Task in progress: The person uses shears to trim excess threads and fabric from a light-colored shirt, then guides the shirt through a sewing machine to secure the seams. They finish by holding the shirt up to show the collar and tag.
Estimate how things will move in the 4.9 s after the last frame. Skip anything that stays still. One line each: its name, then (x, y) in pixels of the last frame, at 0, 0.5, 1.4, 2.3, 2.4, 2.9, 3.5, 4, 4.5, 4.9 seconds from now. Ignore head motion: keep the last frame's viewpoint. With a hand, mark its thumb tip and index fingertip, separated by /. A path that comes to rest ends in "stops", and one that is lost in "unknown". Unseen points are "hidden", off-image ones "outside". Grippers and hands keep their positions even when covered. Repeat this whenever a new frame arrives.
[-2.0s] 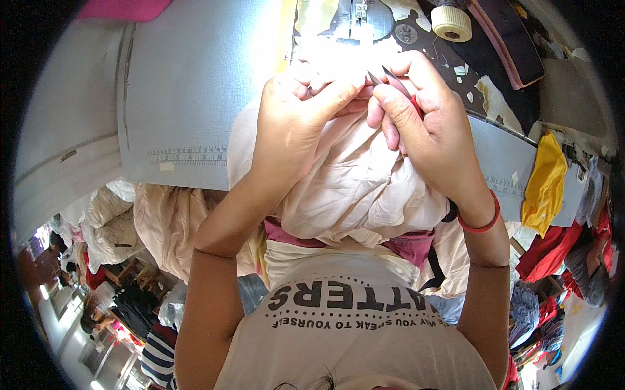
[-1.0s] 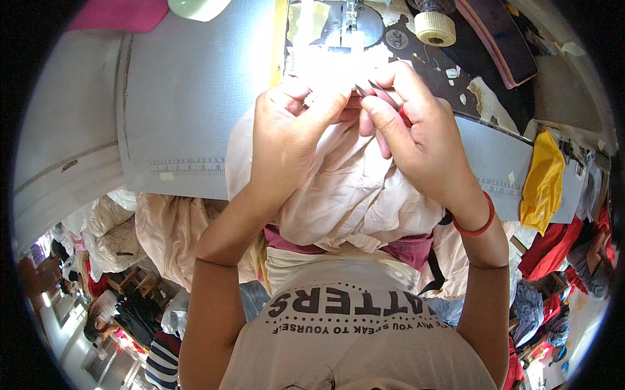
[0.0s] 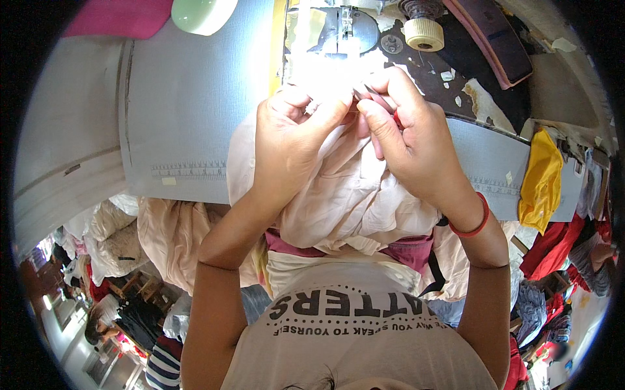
red-handled thread snips: (387, 106) (387, 107) (385, 107) (384, 109) (386, 112) (393, 109) (380, 118) (379, 118) (380, 118) (371, 115)
left hand: (345, 97)/(356, 93) (345, 97)/(356, 93) (346, 97)/(356, 90) (358, 105)/(367, 98) (355, 105)/(365, 97) (337, 108)/(337, 98) (335, 107)/(336, 100) (334, 109)/(336, 100) (336, 109)/(338, 100) (339, 106)/(348, 100)
right hand: (367, 102)/(365, 89) (369, 101)/(366, 90) (365, 103)/(367, 94) (367, 108)/(381, 88) (366, 109)/(381, 81) (372, 105)/(378, 85) (359, 119)/(362, 110) (357, 121)/(359, 112) (357, 119)/(358, 110) (355, 120)/(359, 100)

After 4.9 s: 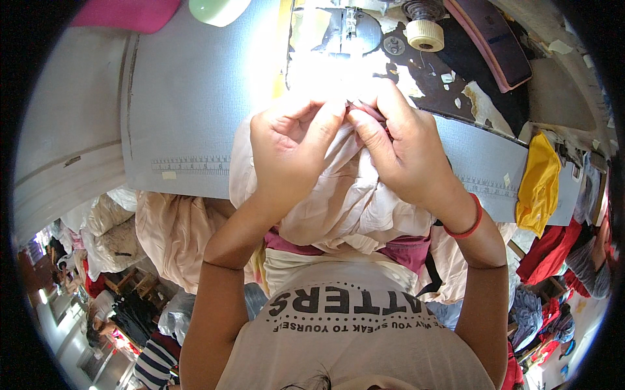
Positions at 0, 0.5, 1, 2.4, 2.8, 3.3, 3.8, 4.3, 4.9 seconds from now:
red-handled thread snips: (373, 113) (376, 119) (395, 122) (383, 119) (382, 118) (383, 118) (386, 119) (399, 110) (389, 119)
left hand: (341, 104)/(351, 98) (345, 104)/(356, 99) (325, 103)/(338, 97) (349, 112)/(350, 111) (346, 112)/(350, 106) (346, 110)/(353, 103) (347, 113)/(355, 105) (337, 102)/(343, 92) (339, 107)/(344, 93)
right hand: (357, 117)/(361, 99) (358, 117)/(366, 93) (362, 113)/(373, 89) (364, 119)/(368, 106) (365, 120)/(369, 106) (364, 119)/(370, 103) (360, 120)/(371, 110) (373, 110)/(378, 104) (362, 113)/(360, 114)

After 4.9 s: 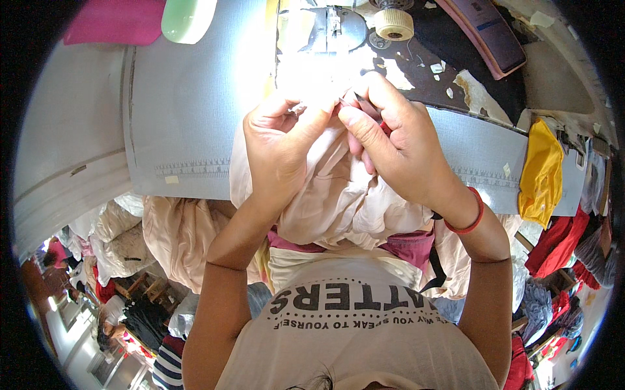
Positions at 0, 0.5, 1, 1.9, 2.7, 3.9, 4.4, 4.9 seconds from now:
red-handled thread snips: (374, 113) (374, 113) (374, 113) (386, 123) (401, 120) (372, 119) stops
right hand: (346, 109)/(346, 110) (347, 107)/(345, 108) (348, 117)/(346, 101) (349, 113)/(354, 114) (352, 103)/(365, 89) (360, 120)/(368, 106) (346, 112)/(350, 113) (346, 115)/(354, 108)

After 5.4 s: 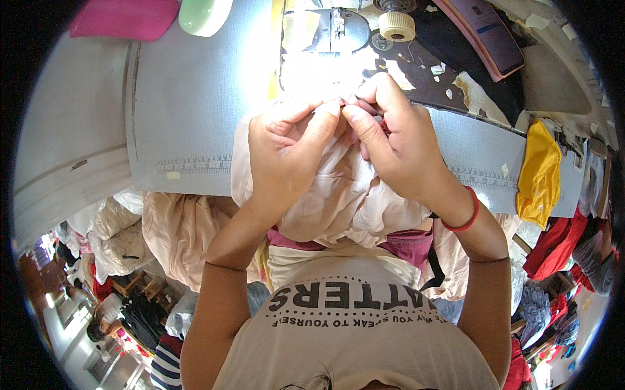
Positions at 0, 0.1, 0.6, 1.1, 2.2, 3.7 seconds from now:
red-handled thread snips: (375, 114) (375, 115) (375, 115) (388, 123) (389, 110) (387, 118)
left hand: (333, 107)/(345, 97) (334, 107)/(345, 99) (334, 108)/(347, 101) (340, 115)/(352, 104) (311, 109)/(323, 103) (344, 104)/(345, 89)
right hand: (349, 109)/(358, 108) (348, 109)/(359, 107) (349, 109)/(359, 102) (352, 114)/(365, 111) (362, 105)/(367, 95) (359, 108)/(370, 99)

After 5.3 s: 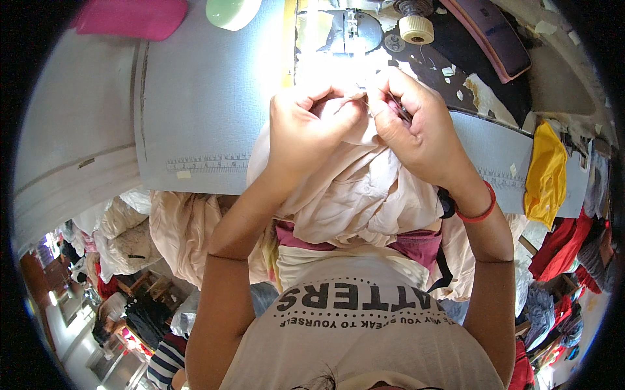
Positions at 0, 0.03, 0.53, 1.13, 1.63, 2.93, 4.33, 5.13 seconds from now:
red-handled thread snips: (400, 109) (400, 109) (410, 93) (400, 85) hidden (397, 106) (419, 116) (412, 111)
left hand: (352, 104)/(357, 99) (352, 103)/(356, 98) (360, 109)/(361, 101) (342, 92)/(352, 94) (350, 98)/(358, 92) (342, 90)/(349, 84) (330, 107)/(315, 86) (350, 102)/(355, 93)
right hand: (373, 114)/(382, 107) (373, 114)/(382, 107) (376, 93)/(382, 93) (388, 94)/(399, 75) (374, 111)/(388, 97) (372, 116)/(384, 92) (377, 110)/(387, 92) (372, 103)/(383, 93)

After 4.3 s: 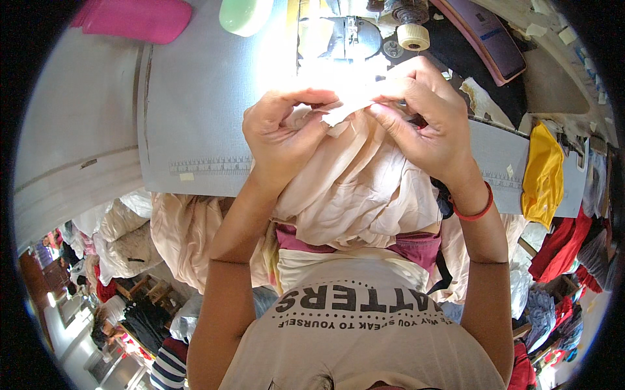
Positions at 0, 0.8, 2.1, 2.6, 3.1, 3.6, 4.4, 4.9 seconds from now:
red-handled thread snips: (416, 119) (410, 114) (428, 90) (447, 81) (417, 101) (408, 97) (413, 107) (414, 107)
left hand: (331, 111)/(317, 91) (350, 107)/(355, 97) (379, 123)/(374, 111) (376, 122)/(374, 116) (334, 89)/(337, 80) (346, 103)/(321, 56) (348, 104)/(305, 56) (351, 102)/(306, 56)
right hand: (376, 113)/(385, 96) (371, 108)/(382, 97) (390, 81)/(393, 85) (413, 69)/(417, 55) (380, 106)/(384, 102) (381, 98)/(382, 110) (377, 102)/(383, 98) (372, 105)/(373, 100)

